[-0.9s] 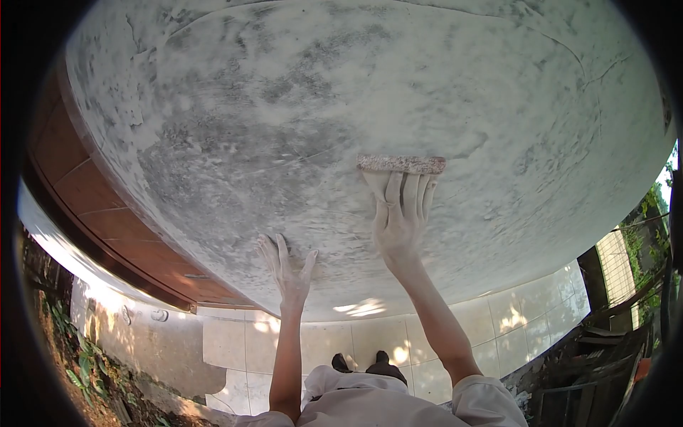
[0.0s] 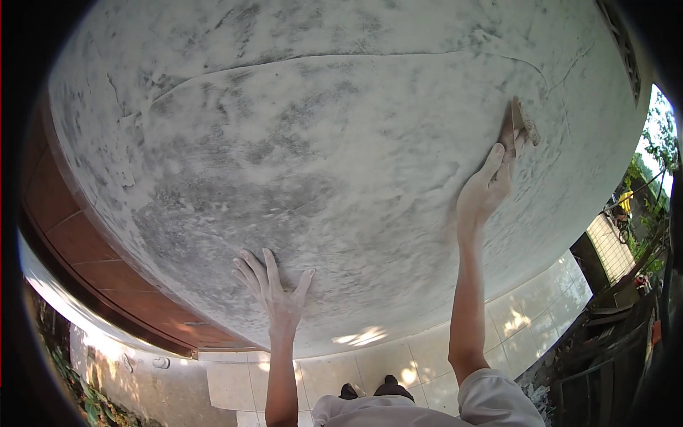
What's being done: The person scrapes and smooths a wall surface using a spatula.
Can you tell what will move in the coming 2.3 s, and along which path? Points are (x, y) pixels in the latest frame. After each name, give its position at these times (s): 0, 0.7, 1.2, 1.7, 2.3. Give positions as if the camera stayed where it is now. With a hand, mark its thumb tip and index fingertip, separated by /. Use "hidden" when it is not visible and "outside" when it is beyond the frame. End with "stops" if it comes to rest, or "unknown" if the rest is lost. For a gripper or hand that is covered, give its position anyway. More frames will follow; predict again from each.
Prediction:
dusty flat scraper with sandpaper edge: (520, 128) (370, 99) (494, 29) (525, 44) (322, 163)
right hand: (411, 191)/(418, 161) (381, 143)/(384, 101) (461, 67)/(476, 46) (470, 72)/(491, 47) (365, 175)/(371, 135)

